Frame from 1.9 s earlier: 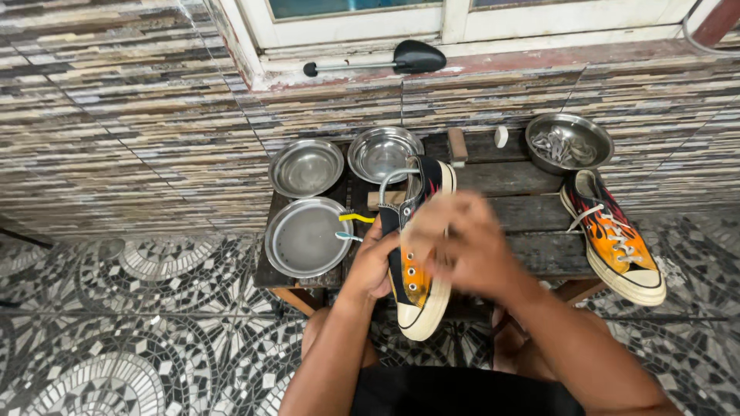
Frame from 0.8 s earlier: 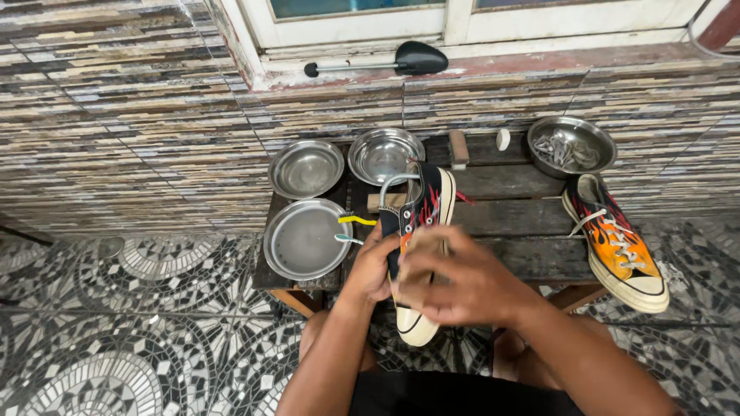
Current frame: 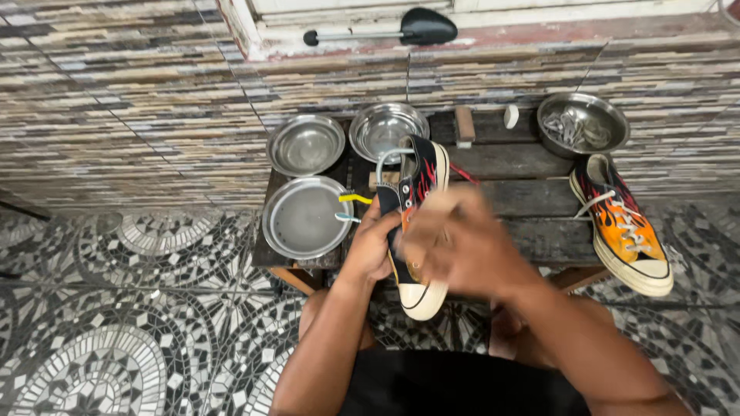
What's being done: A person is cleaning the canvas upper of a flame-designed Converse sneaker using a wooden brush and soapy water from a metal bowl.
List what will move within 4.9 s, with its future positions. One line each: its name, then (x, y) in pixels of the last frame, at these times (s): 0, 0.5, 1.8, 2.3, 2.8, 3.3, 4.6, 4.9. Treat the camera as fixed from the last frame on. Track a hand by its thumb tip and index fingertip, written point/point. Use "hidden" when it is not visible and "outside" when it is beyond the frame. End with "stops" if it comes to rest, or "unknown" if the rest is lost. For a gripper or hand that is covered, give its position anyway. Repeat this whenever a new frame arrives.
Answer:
unlaced flame-pattern sneaker: (419, 229) (410, 226) (406, 217) (409, 221) (412, 219) (421, 232) (427, 241) (428, 245)
wooden scrub brush with pale bristles: (425, 224) (431, 214) (410, 264) (440, 210) (412, 284) (443, 197) (421, 222) (442, 203)
left hand: (406, 214)/(403, 196) (397, 206)/(392, 193) (392, 205)/(385, 189) (394, 206)/(388, 191) (394, 210)/(390, 194) (406, 221)/(405, 205) (403, 232)/(406, 214) (425, 226)/(425, 195)
right hand: (409, 267)/(400, 251) (392, 296)/(376, 294) (402, 271)/(392, 253) (425, 247)/(413, 229) (410, 321)/(392, 305) (424, 233)/(428, 211) (404, 268)/(396, 251) (426, 229)/(426, 203)

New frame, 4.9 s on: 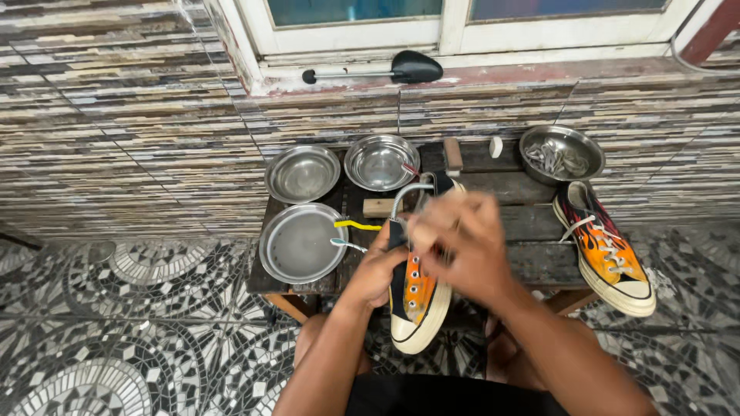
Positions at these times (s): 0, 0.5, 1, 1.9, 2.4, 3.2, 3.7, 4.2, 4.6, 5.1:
unlaced flame-pattern sneaker: (419, 266) (418, 262) (419, 258) (422, 261) (420, 258) (409, 252) (428, 302) (413, 236) (400, 205) (375, 216)
wooden scrub brush with pale bristles: (430, 224) (422, 231) (444, 205) (441, 197) (430, 228) (511, 163) (463, 187) (476, 187) (474, 190) (485, 181)
left hand: (415, 247)/(415, 218) (405, 240)/(403, 218) (409, 233)/(409, 216) (408, 235)/(407, 217) (409, 236)/(407, 218) (390, 235)/(401, 226) (419, 261)/(433, 241) (342, 231)/(411, 214) (401, 253)/(385, 216) (364, 234)/(360, 211)
right hand: (415, 248)/(415, 224) (408, 277)/(410, 256) (420, 235)/(419, 212) (428, 222)/(430, 198) (418, 250)/(417, 226) (529, 166)/(525, 144) (498, 186)/(487, 175) (500, 182)/(490, 183) (499, 188)/(490, 190) (520, 195)/(518, 178)

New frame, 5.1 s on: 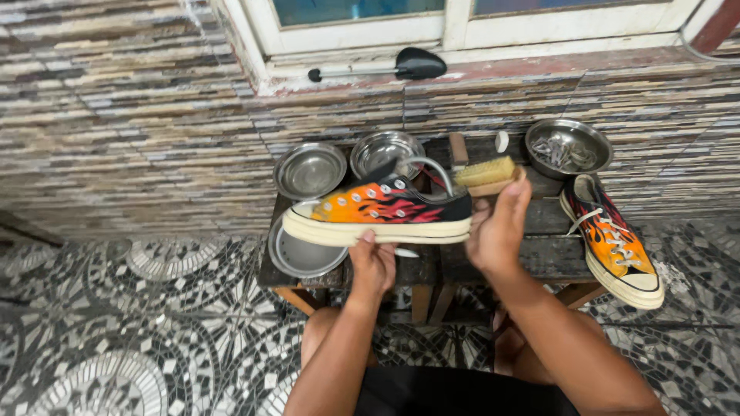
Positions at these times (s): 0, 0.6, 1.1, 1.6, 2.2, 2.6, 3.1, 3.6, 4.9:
unlaced flame-pattern sneaker: (379, 213) (214, 241) (201, 245) (210, 244) (209, 243) (206, 245) stops
wooden scrub brush with pale bristles: (488, 177) (329, 194) (299, 226) (302, 232) (303, 233) (306, 209) (308, 195) (312, 207) (306, 225)
left hand: (369, 230)/(364, 207) (218, 259)/(203, 243) (199, 263)/(197, 242) (206, 266)/(201, 238) (206, 267)/(200, 237) (201, 267)/(196, 237) (192, 268)/(190, 237) stops
right hand: (522, 190)/(521, 173) (337, 200)/(334, 176) (300, 233)/(299, 217) (305, 238)/(306, 220) (309, 240)/(310, 223) (306, 221)/(310, 202) (305, 190)/(311, 188) (305, 201)/(321, 196) (302, 221)/(312, 210)

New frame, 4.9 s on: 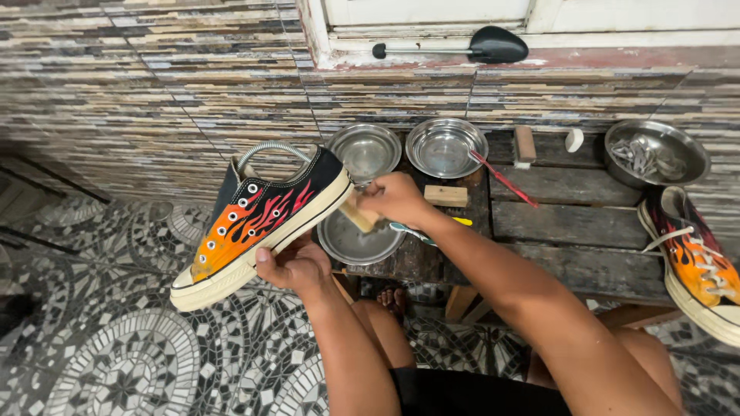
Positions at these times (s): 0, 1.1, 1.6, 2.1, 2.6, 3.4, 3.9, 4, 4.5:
unlaced flame-pattern sneaker: (264, 228) (265, 224) (271, 220) (271, 221) (272, 221) (278, 217) stops
wooden scrub brush with pale bristles: (360, 211) (426, 135) (434, 145) (434, 146) (434, 141) (445, 116) (449, 129) (447, 108) (446, 126)
left hand: (252, 248)/(250, 213) (257, 248)/(252, 212) (265, 243)/(259, 208) (265, 243)/(258, 208) (265, 241)/(258, 207) (273, 239)/(264, 206) (272, 239)/(266, 206) (272, 240)/(265, 207) (280, 236)/(271, 203)
right hand: (357, 206)/(366, 196) (421, 137)/(431, 127) (434, 145)/(437, 139) (434, 146)/(438, 141) (435, 142)/(439, 134) (454, 106)/(456, 111) (447, 125)/(460, 124) (445, 114)/(460, 108) (452, 132)/(456, 120)

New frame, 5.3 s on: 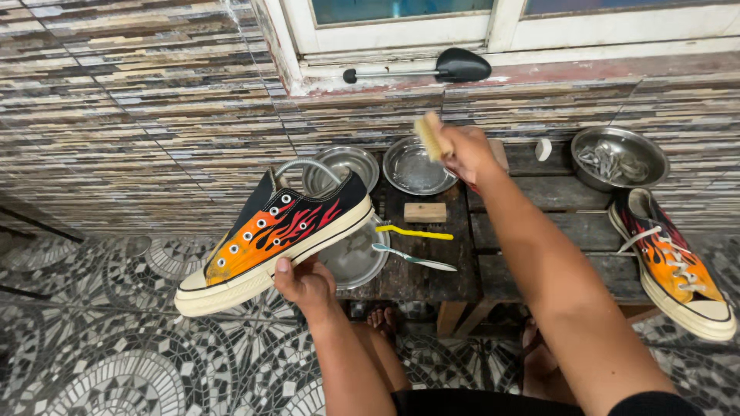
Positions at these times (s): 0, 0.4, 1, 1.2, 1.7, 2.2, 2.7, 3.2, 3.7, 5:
unlaced flame-pattern sneaker: (277, 243) (319, 220) (456, 224) (467, 230) (524, 247) (535, 289) (505, 298) (478, 277) (470, 285) (475, 290)
wooden scrub brush with pale bristles: (434, 136) (465, 138) (566, 208) (567, 205) (580, 226) (536, 254) (544, 177) (577, 180) (496, 228) (532, 209)
left hand: (281, 256)/(268, 227) (321, 242)/(309, 220) (460, 247)/(442, 220) (471, 255)/(453, 223) (441, 248)/(405, 197) (520, 283)/(526, 264) (481, 250)/(486, 270) (451, 236)/(459, 253) (451, 235)/(456, 251) (458, 243)/(456, 265)
right hand: (439, 130)/(439, 139) (472, 139)/(470, 134) (589, 213)/(560, 188) (591, 206)/(562, 189) (602, 215)/(572, 204) (545, 243)/(525, 240) (557, 176)/(543, 159) (622, 187)/(586, 159) (489, 261)/(470, 243) (514, 250)/(504, 228)

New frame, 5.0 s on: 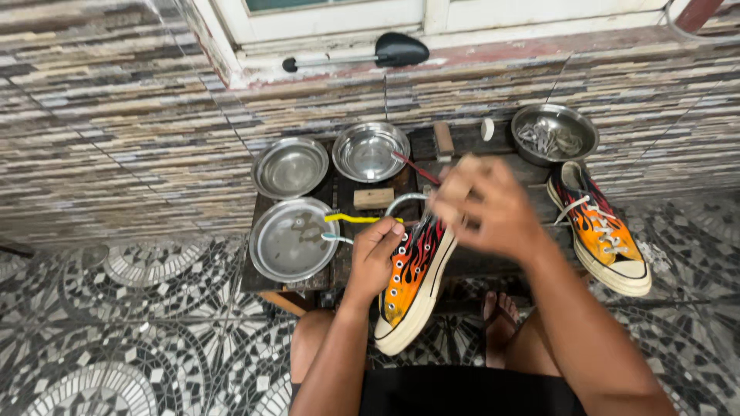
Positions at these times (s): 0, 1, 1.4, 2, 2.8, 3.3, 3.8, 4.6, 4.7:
wooden scrub brush with pale bristles: (456, 188) (427, 227) (429, 225) (449, 192) (439, 223) (459, 190) (447, 205) (468, 173) (457, 192)
right hand: (441, 229)/(431, 208) (426, 241)/(415, 222) (427, 258)/(411, 242) (440, 219)/(430, 198) (440, 249)/(425, 232) (449, 215)/(440, 194) (439, 240)/(430, 223) (454, 199)/(450, 175) (450, 212)/(445, 187)

